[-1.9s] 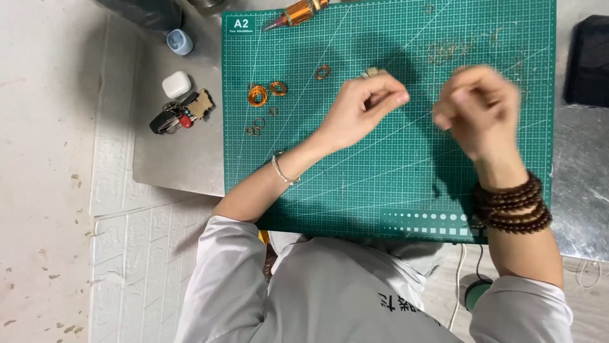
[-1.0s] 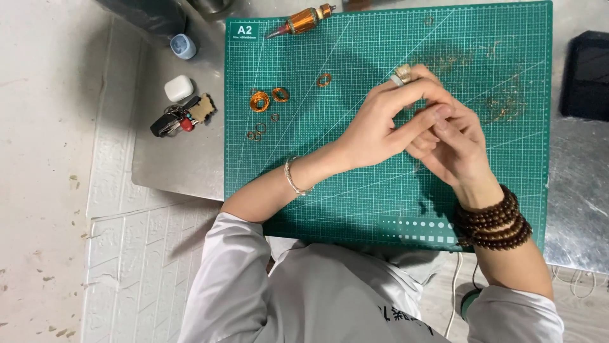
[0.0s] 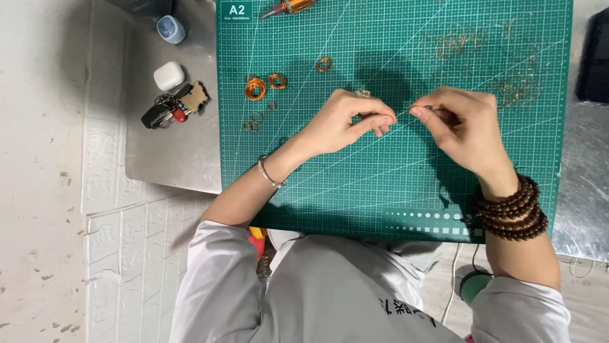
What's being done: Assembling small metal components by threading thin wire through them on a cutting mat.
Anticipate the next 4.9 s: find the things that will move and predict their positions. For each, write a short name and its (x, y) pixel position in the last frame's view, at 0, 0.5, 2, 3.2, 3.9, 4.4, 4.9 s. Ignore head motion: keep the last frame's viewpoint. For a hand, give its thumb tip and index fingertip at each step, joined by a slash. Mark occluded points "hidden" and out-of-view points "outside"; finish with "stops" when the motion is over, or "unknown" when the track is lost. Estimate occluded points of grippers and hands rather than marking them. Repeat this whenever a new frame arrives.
left hand: (391, 122)/(396, 123) (381, 108)/(388, 108) (386, 131)/(403, 128) (378, 114)/(392, 104) (376, 99)/(386, 89) (362, 85)/(376, 75) (369, 94)/(377, 79)
right hand: (411, 111)/(411, 111) (449, 79)/(450, 85) (411, 102)/(410, 101) (395, 114)/(388, 117) (395, 118)/(395, 116) (382, 126)/(382, 135) (376, 130)/(381, 143)

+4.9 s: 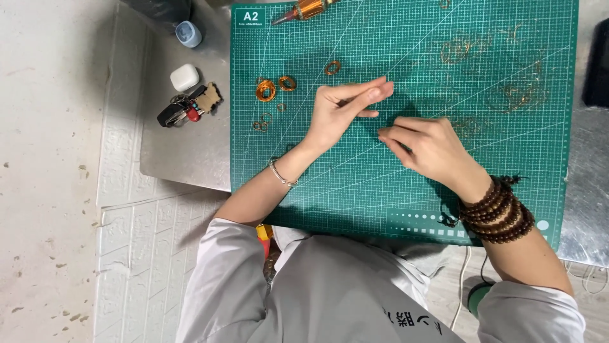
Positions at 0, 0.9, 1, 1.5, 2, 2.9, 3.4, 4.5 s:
left hand: (378, 96)/(387, 81) (395, 140)/(403, 140) (399, 145)/(403, 139) (406, 149)/(412, 150) (389, 117)/(403, 117) (382, 100)/(393, 85) (380, 95)/(389, 80) (397, 136)/(404, 134)
right hand: (384, 131)/(389, 144) (397, 137)/(385, 121) (394, 148)/(385, 128) (398, 133)/(391, 106) (417, 109)/(408, 105) (389, 123)/(374, 122) (391, 129)/(379, 128) (413, 140)/(403, 138)

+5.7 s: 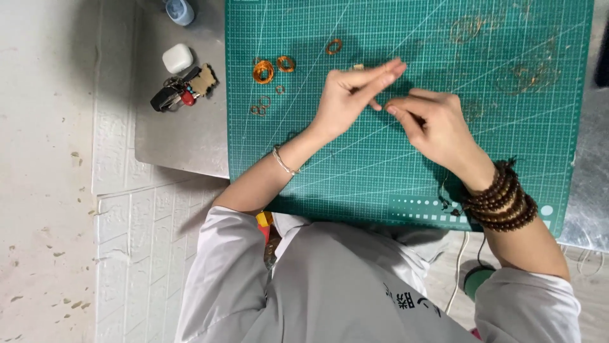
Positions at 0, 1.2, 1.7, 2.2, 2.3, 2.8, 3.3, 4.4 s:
thin tangled copper wire: (472, 40) (477, 38) (476, 38) (479, 49) (477, 50) (474, 65) (463, 60) (462, 57)
left hand: (390, 82)/(401, 76) (374, 78)/(391, 57) (393, 92)/(409, 90) (380, 97)/(405, 93) (372, 79)/(392, 60) (395, 98)/(414, 93) (392, 95)/(417, 69) (387, 91)/(412, 60)
right hand: (389, 107)/(384, 108) (395, 100)/(383, 103) (422, 98)/(411, 104) (414, 95)/(403, 99) (401, 100)/(389, 101) (422, 101)/(410, 102) (410, 95)/(397, 99) (412, 92)/(400, 92)

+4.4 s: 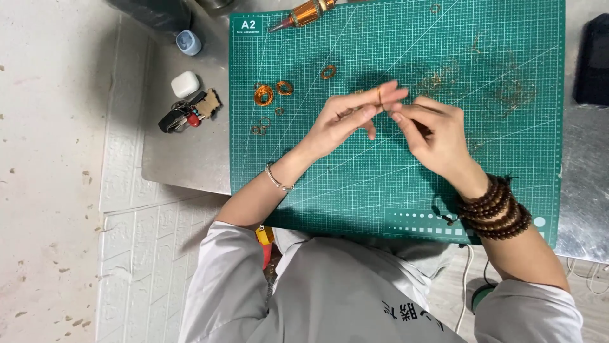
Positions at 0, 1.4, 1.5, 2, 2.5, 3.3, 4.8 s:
thin tangled copper wire: (440, 80) (440, 90) (440, 89) (440, 87) (437, 93) (437, 91) (407, 100)
left hand: (374, 112)/(395, 83) (377, 109)/(394, 83) (389, 117)/(400, 102) (389, 125)/(397, 127) (383, 114)/(399, 92) (377, 112)/(394, 77) (381, 111)/(391, 88)
right hand: (398, 112)/(387, 112) (399, 115)/(387, 119) (404, 114)/(392, 116) (408, 114)/(399, 119) (397, 116)/(385, 121) (395, 120)/(383, 122) (395, 130)/(399, 128)

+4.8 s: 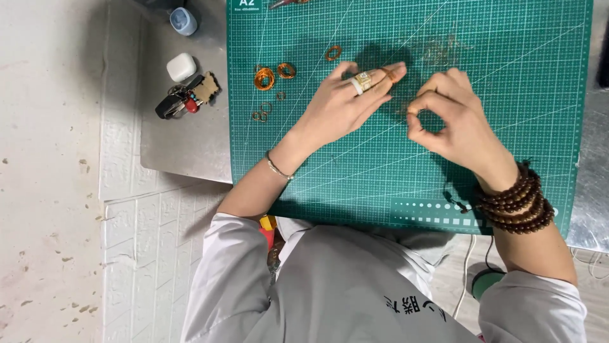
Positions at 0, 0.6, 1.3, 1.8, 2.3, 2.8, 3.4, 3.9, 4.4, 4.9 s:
thin tangled copper wire: (419, 84) (420, 90) (410, 88) (393, 89) (399, 83) (401, 86) (404, 83) (401, 83) (397, 79) (398, 85)
left hand: (390, 96)/(402, 71) (396, 108)/(394, 101) (381, 91)/(390, 105) (366, 82)/(377, 94) (377, 88)/(387, 89) (390, 101)/(391, 99) (405, 116)/(405, 98) (398, 106)/(395, 102) (384, 91)/(384, 89) (386, 96)/(388, 90)
right hand: (404, 116)/(409, 115) (421, 101)/(432, 103) (420, 92)/(419, 99) (397, 118)/(399, 81) (414, 98)/(408, 97) (410, 101)/(424, 91) (411, 94)/(422, 103) (409, 102)/(405, 98) (417, 107)/(416, 105) (429, 103)/(438, 84)

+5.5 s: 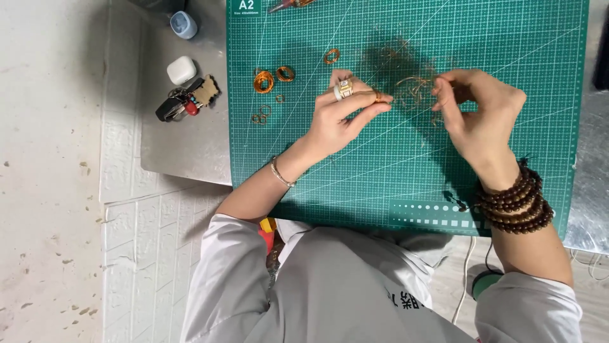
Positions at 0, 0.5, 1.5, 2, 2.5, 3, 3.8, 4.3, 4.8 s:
thin tangled copper wire: (411, 88) (420, 80) (423, 88) (405, 96) (423, 90) (425, 95) (417, 95) (402, 111) (397, 101)
left hand: (387, 109)/(388, 101) (382, 105)/(368, 117) (378, 100)/(364, 114) (380, 102)/(366, 117) (385, 114)/(370, 125) (378, 102)/(364, 117) (373, 97)/(361, 112) (368, 92)/(359, 105) (372, 96)/(364, 107)
right hand: (437, 80)/(437, 79) (481, 61)/(476, 72) (481, 63)/(483, 49) (410, 101)/(415, 98) (472, 58)/(462, 71) (480, 66)/(469, 71) (466, 81)/(459, 87) (415, 107)/(414, 95) (404, 113)/(400, 107)

